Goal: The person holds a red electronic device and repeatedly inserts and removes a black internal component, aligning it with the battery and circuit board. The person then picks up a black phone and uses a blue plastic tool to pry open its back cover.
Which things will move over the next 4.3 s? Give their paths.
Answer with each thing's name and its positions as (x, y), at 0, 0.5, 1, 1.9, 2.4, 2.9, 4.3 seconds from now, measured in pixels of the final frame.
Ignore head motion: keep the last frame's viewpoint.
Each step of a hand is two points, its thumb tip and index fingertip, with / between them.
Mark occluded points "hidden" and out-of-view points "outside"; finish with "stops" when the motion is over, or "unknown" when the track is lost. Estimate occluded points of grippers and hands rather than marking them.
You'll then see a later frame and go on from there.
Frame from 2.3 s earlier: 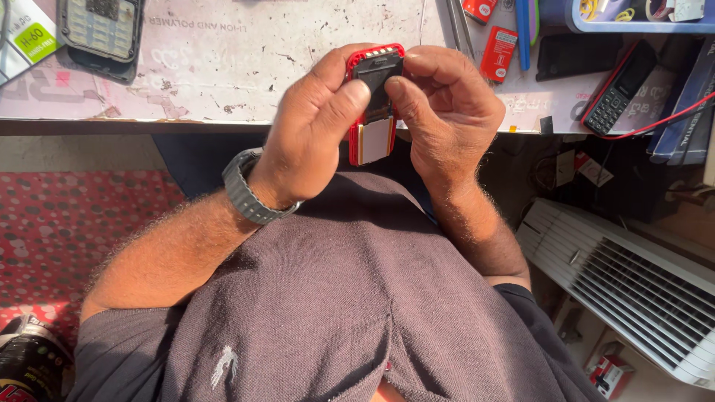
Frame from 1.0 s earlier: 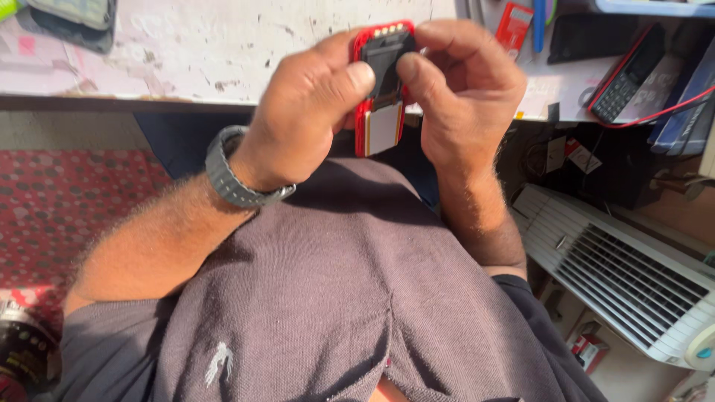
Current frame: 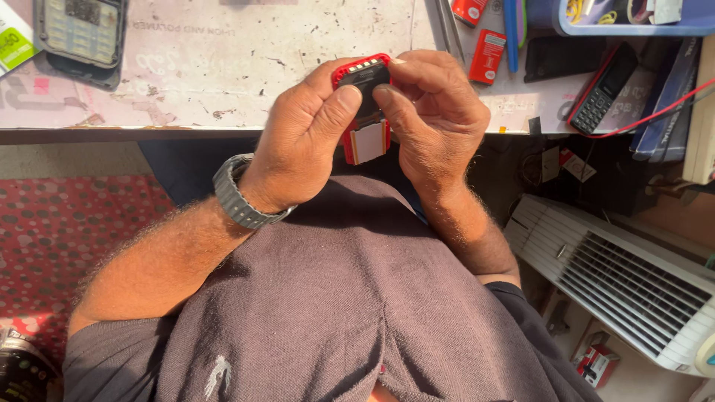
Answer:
red phone body: (365, 112) (361, 107) (362, 110) (372, 111) (373, 105) (374, 105) (349, 118)
black plastic inner plate: (365, 89) (361, 86) (363, 89) (375, 95) (377, 91) (377, 96) (348, 101)
left hand: (350, 93)/(379, 69) (337, 84)/(364, 72) (343, 87)/(374, 64) (362, 93)/(381, 75) (371, 83)/(379, 69) (370, 82)/(379, 75) (334, 91)/(347, 88)
right hand: (378, 94)/(398, 68) (379, 107)/(399, 65) (379, 109)/(392, 76) (392, 86)/(410, 69) (394, 82)/(414, 47) (384, 85)/(394, 60) (365, 95)/(365, 87)

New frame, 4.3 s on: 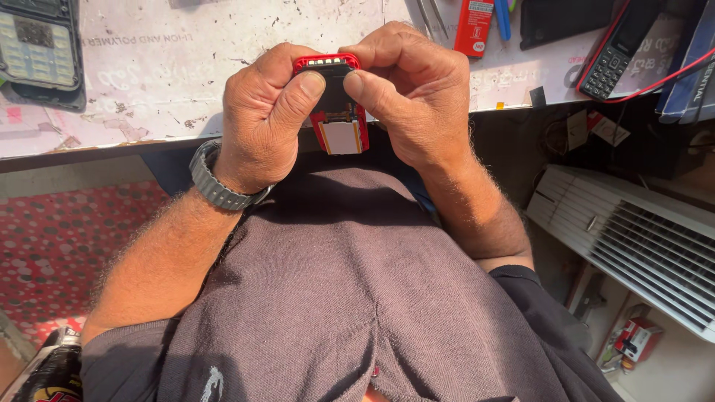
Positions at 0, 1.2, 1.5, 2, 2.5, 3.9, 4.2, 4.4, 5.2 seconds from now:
red phone body: (335, 106) (345, 104) (347, 105) (344, 105) (332, 114) (337, 90) stops
black plastic inner plate: (332, 88) (345, 83) (348, 88) (344, 87) (330, 89) (334, 60) (337, 57) (338, 58) (330, 60)
left hand: (315, 79)/(331, 74) (338, 69)/(345, 73) (340, 75)/(347, 78) (333, 77)/(343, 78) (311, 78)/(333, 85) (313, 46)/(335, 63) (317, 46)/(333, 73) (317, 46)/(336, 73) (332, 70)/(333, 46)
right hand: (349, 80)/(349, 71) (361, 69)/(365, 57) (360, 69)/(365, 60) (355, 68)/(361, 62) (353, 92)/(347, 70) (364, 70)/(354, 34) (364, 63)/(357, 35) (364, 61)/(357, 34) (362, 79)/(364, 42)

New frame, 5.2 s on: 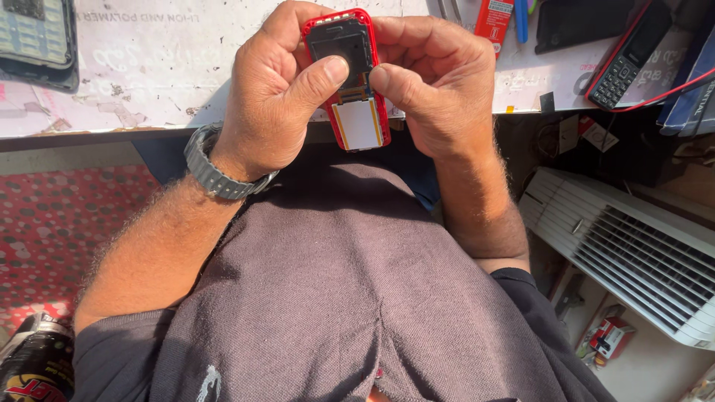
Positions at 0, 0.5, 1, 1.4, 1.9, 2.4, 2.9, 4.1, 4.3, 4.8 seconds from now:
red phone body: (349, 83) (341, 85) (327, 86) (315, 89) (312, 89) (322, 86) (331, 73) (321, 58) stops
black plastic inner plate: (342, 53) (334, 55) (321, 53) (311, 50) (309, 52) (320, 53) (330, 39) (325, 20) stops
left hand: (344, 63)/(346, 37) (331, 67)/(331, 42) (314, 62)/(316, 35) (300, 61)/(304, 35) (298, 59)/(300, 37) (316, 66)/(309, 41) (293, 51)/(325, 29) (285, 31)/(312, 32) stops
right hand: (373, 74)/(377, 35) (371, 85)/(370, 41) (352, 92)/(353, 44) (341, 107)/(345, 53) (340, 109)/(344, 51) (340, 81)/(355, 45) (354, 59)/(362, 16) (335, 47)/outside (333, 43)/outside (335, 40)/outside

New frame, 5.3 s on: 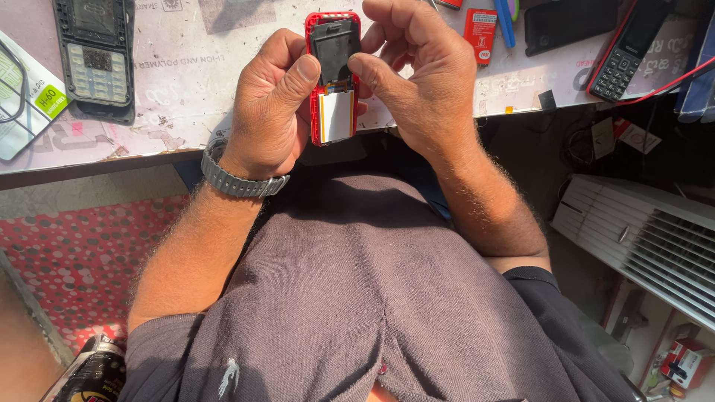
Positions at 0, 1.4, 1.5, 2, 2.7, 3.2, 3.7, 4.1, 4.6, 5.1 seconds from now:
red phone body: (334, 80) (341, 88) (341, 88) (334, 87) (340, 75) (331, 68) (321, 65) (316, 71) (312, 77) (309, 77)
black plastic inner plate: (335, 51) (339, 57) (339, 57) (335, 55) (331, 45) (322, 38) (314, 33) (313, 42) (306, 48) (305, 47)
left hand: (305, 58)/(324, 56) (304, 70)/(322, 74) (317, 77)/(319, 82) (318, 75)/(320, 77) (322, 63)/(312, 48) (318, 57)/(311, 14) (312, 56)/(303, 10) (307, 65)/outside (302, 73)/(292, 7) (307, 76)/(279, 7)
right hand: (352, 60)/(367, 11) (362, 52)/(377, 53) (362, 53)/(375, 51) (356, 62)/(365, 36) (355, 48)/(355, 26) (355, 49)/(351, 39) (343, 43)/(339, 5) (350, 70)/outside (346, 81)/(337, 6) (338, 83)/(334, 14)

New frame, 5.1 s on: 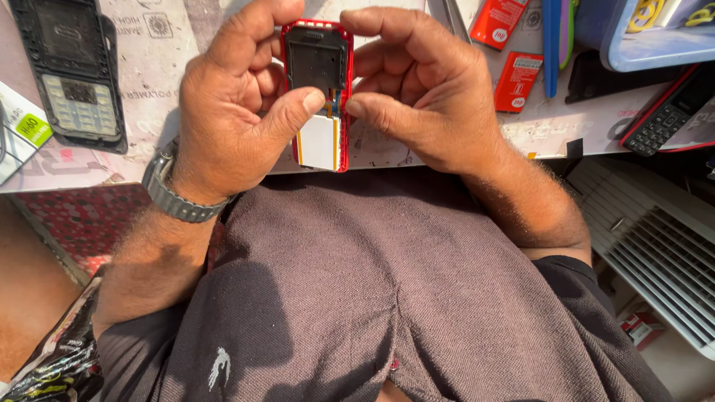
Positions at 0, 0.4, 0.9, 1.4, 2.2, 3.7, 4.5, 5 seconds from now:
red phone body: (318, 97) (321, 98) (324, 104) (335, 100) (336, 99) (334, 103) (339, 103) (341, 103)
black plastic inner plate: (316, 61) (316, 57) (324, 75) (345, 84) (350, 84) (359, 79) (349, 81) (353, 83)
left hand: (317, 94)/(287, 12) (322, 86)/(297, 16) (328, 96)/(311, 32) (338, 118)/(332, 36) (334, 113)/(320, 23) (313, 72)/(320, 23) (313, 73)/(324, 29) (314, 78)/(324, 28)
right hand: (352, 106)/(354, 21) (356, 95)/(355, 25) (355, 94)/(356, 38) (372, 84)/(381, 61) (379, 79)/(386, 63) (384, 91)/(383, 64) (366, 101)/(374, 77) (371, 101)/(374, 78)

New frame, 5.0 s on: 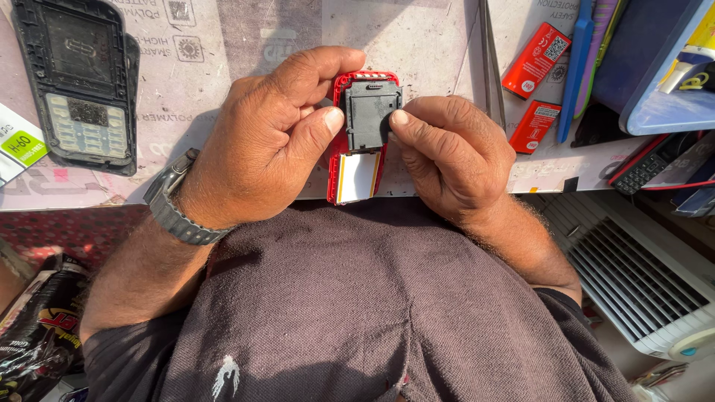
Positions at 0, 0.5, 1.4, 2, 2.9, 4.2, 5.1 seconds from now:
red phone body: (362, 138) (360, 137) (351, 146) (346, 145) (347, 138) (364, 134) (361, 128)
black plastic inner plate: (372, 115) (366, 114) (350, 121) (347, 117) (345, 108) (369, 109) (371, 105)
left hand: (336, 111)/(352, 63) (335, 112)/(350, 69) (332, 118)/(342, 81) (329, 112)/(343, 76) (339, 123)/(340, 63) (330, 141)/(354, 65) (345, 133)/(353, 49)
right hand: (387, 133)/(395, 114) (382, 132)/(387, 111) (381, 143)/(388, 121) (375, 109)/(365, 85) (375, 117)/(367, 84) (387, 107)/(387, 83) (390, 109)/(392, 86)

